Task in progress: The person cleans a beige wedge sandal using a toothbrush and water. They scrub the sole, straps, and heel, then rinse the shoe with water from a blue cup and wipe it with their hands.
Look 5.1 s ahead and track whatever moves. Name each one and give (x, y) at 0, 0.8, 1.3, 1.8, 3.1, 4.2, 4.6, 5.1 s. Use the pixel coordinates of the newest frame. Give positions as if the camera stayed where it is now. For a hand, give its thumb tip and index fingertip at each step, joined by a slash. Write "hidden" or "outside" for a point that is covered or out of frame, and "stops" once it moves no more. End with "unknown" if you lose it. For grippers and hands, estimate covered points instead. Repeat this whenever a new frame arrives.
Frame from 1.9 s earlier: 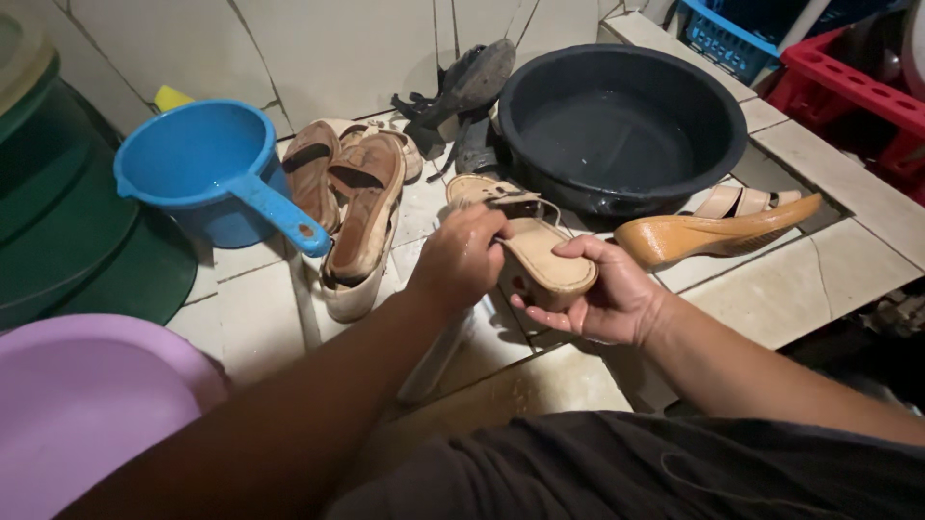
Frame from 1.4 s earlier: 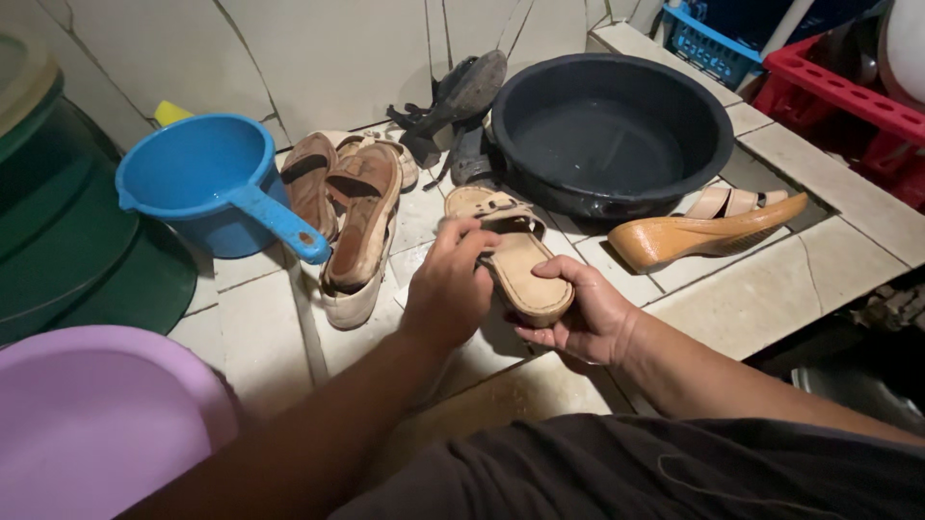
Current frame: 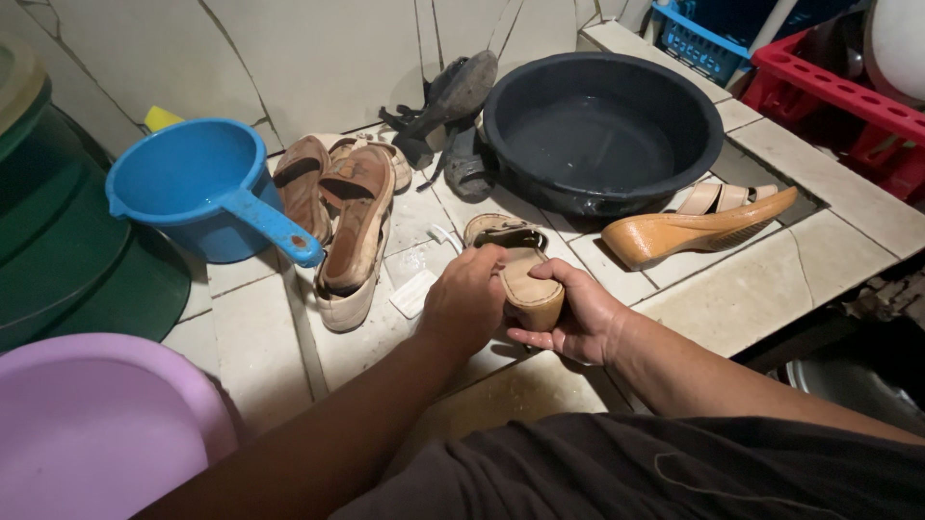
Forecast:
beige wedge sandal: (520, 272) (521, 271) (518, 269) (520, 269) (531, 261) stops
white toothbrush: (454, 243) (454, 243) (454, 243) (454, 243) (454, 243) (458, 223) (480, 234) (481, 235)
left hand: (491, 274)/(502, 261) (513, 277)/(514, 272) (493, 282)/(494, 275) (499, 281)/(503, 276) (475, 277)/(473, 285) (466, 279)/(461, 273) (478, 260)/(479, 254) (471, 282)/(460, 262)
right hand: (534, 267)/(506, 289) (533, 261)/(507, 282) (534, 259)/(511, 288) (535, 261)/(508, 289) (552, 253)/(521, 276) (554, 249)/(521, 269) stops

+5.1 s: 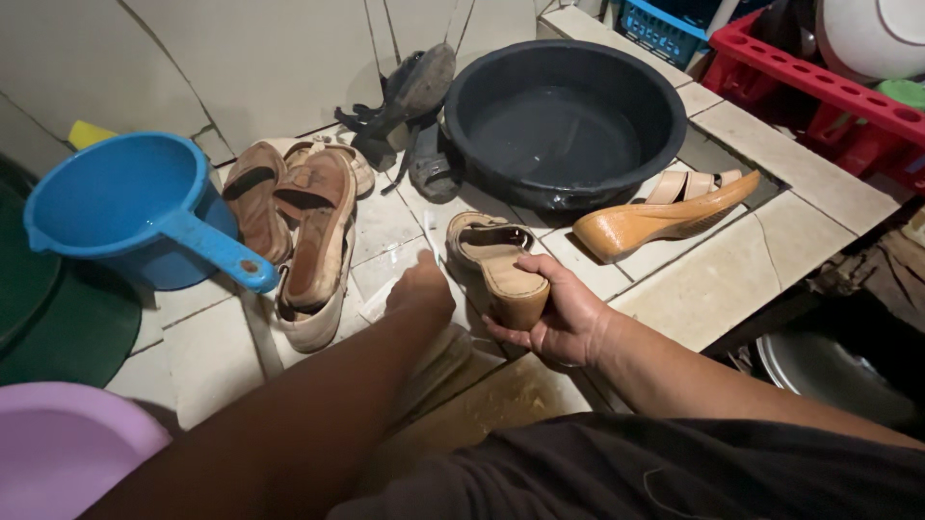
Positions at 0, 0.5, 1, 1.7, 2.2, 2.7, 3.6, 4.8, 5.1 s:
white toothbrush: (438, 256) (402, 252) (377, 314) (372, 304) (442, 297) (451, 300) stops
left hand: (439, 294)/(427, 272) (383, 295)/(380, 290) (355, 323)/(354, 334) (360, 321)/(360, 335) (434, 290)/(419, 307) (444, 295)/(424, 313) (448, 294)/(430, 319) (450, 294)/(437, 310) (450, 294)/(437, 312)

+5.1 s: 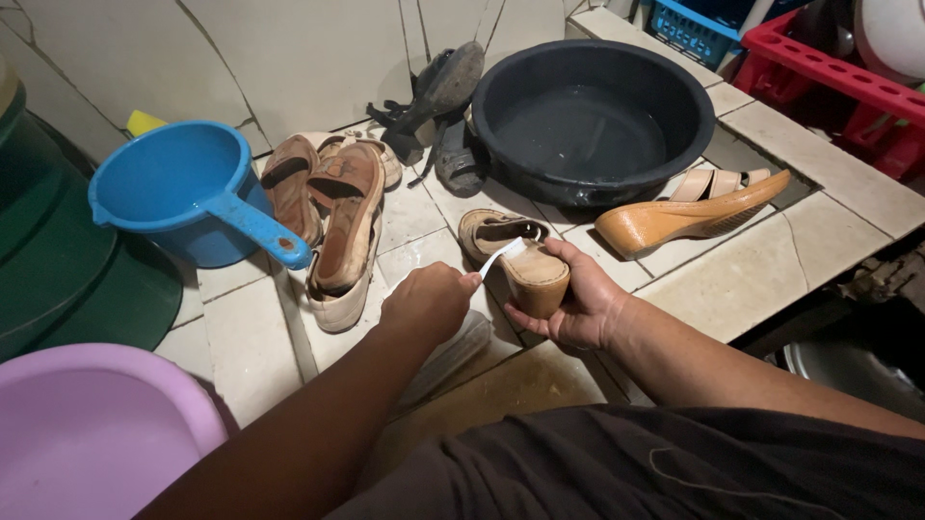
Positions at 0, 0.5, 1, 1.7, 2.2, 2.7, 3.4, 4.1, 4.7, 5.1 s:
beige wedge sandal: (517, 261) (517, 262) (516, 262) (517, 248) (535, 220) (538, 230) (531, 241) (531, 259) (514, 248) (500, 238)
white toothbrush: (487, 264) (488, 265) (486, 264) (486, 258) (504, 240) (511, 236) (475, 236) (441, 227) (446, 244) (448, 231)
left hand: (475, 277)/(461, 295) (476, 277)/(461, 296) (472, 281)/(457, 301) (472, 274)/(467, 312) (493, 264)/(488, 276) (504, 260)/(492, 266) (462, 251)/(459, 286) (435, 240)/(440, 285) (490, 226)/(491, 268) (486, 232)/(497, 241)
right hand: (546, 239)/(510, 270) (546, 238)/(509, 268) (541, 244)/(505, 273) (548, 238)/(519, 250) (572, 229)/(521, 231) (571, 237)/(520, 242) (570, 250)/(512, 257) (565, 268)/(509, 271) (552, 259)/(497, 266) (531, 260)/(501, 282)

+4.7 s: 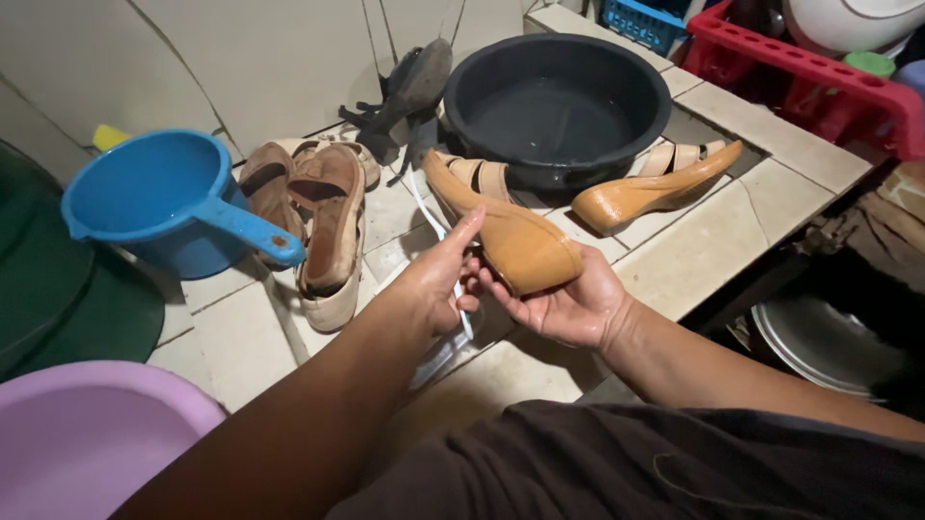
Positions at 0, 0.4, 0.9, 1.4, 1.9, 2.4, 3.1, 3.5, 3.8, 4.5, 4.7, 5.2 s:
beige wedge sandal: (503, 224) (489, 217) (520, 211) (522, 215) (514, 225) (522, 192) (527, 170) (530, 183) (522, 197) (519, 228) stops
white toothbrush: (437, 227) (438, 213) (475, 178) (458, 200) (466, 183) (467, 185) (494, 183) (514, 215) (508, 213) (501, 247) (473, 236) (473, 236)
left hand: (478, 205)/(482, 247) (475, 211)/(486, 221) (469, 194)/(482, 229) (444, 218)/(443, 250) (460, 189)/(449, 214) (457, 196)/(456, 235) (483, 195)/(475, 234) (493, 231)/(480, 273) (492, 229)/(478, 268) (481, 264)/(471, 303) (460, 249)/(453, 286) (462, 249)/(455, 288)
right hand: (541, 231)/(489, 242) (520, 235)/(492, 260) (520, 184)/(471, 225) (546, 182)/(496, 233) (527, 196)/(490, 248) (545, 163)/(500, 212) (551, 144)/(511, 187) (552, 151)/(515, 197) (540, 172)/(505, 214) (533, 198)/(499, 240) stops

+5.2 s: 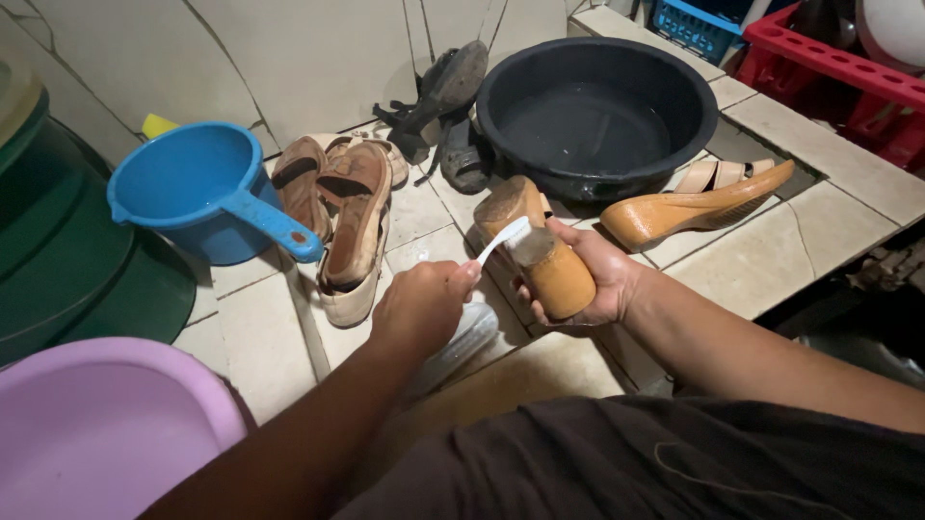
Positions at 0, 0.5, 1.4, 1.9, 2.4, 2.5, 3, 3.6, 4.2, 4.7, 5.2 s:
beige wedge sandal: (533, 246) (534, 249) (540, 254) (554, 248) (551, 252) (548, 252) (539, 249) (532, 247) (522, 256) stops
white toothbrush: (487, 251) (495, 249) (513, 249) (504, 270) (507, 255) (533, 260) (521, 248) (514, 252) (487, 253) stops
left hand: (474, 264)/(466, 302) (482, 263)/(472, 301) (495, 263)/(483, 298) (478, 297)/(467, 306) (488, 271)/(478, 293) (501, 287)/(524, 284) (502, 261)/(489, 291) (494, 264)/(488, 302) (470, 271)/(466, 301) stops
right hand: (550, 218)/(511, 259) (549, 220)/(514, 261) (550, 229)/(515, 261) (560, 232)/(522, 252) (556, 235)/(517, 259) (558, 232)/(522, 251) (550, 239)/(522, 249) (562, 222)/(526, 249) (555, 244)/(521, 260) stops

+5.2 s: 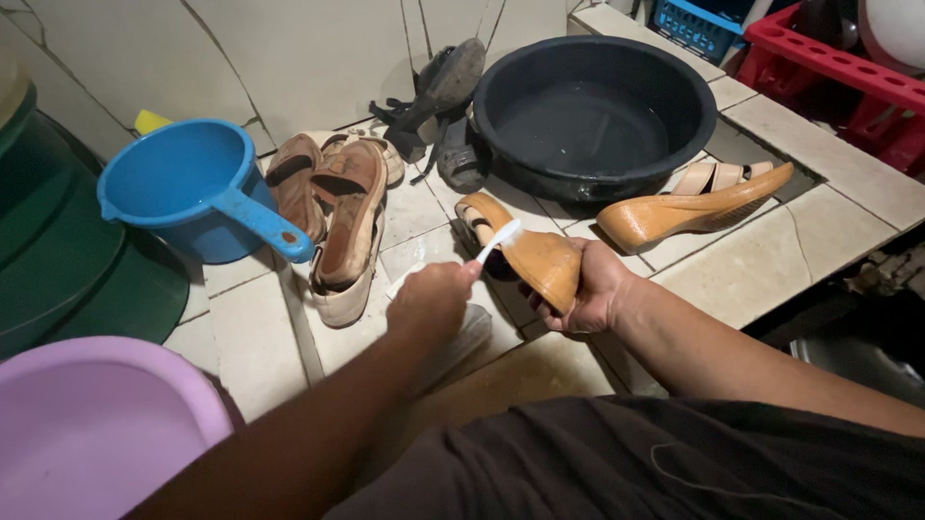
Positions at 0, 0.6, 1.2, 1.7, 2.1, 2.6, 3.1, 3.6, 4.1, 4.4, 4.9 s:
white toothbrush: (486, 251) (489, 243) (462, 229) (462, 226) (486, 244) (490, 240) (472, 236) (478, 225) (478, 225) (463, 222) (444, 230)
left hand: (470, 264)/(464, 301) (475, 257)/(467, 286) (451, 240)/(441, 272) (454, 239)/(444, 266) (481, 296)/(474, 283) (485, 269)/(477, 275) (465, 246)/(449, 268) (467, 236)/(452, 254) (469, 236)/(451, 251) (461, 231)/(442, 246) (440, 236)/(420, 254)
right hand: (558, 244)/(521, 264) (558, 243)/(524, 262) (559, 241)/(529, 259) (558, 232)/(535, 258) (555, 228)/(526, 257) (545, 225)/(520, 260) (549, 233)/(538, 248) (551, 236)/(538, 254) stops

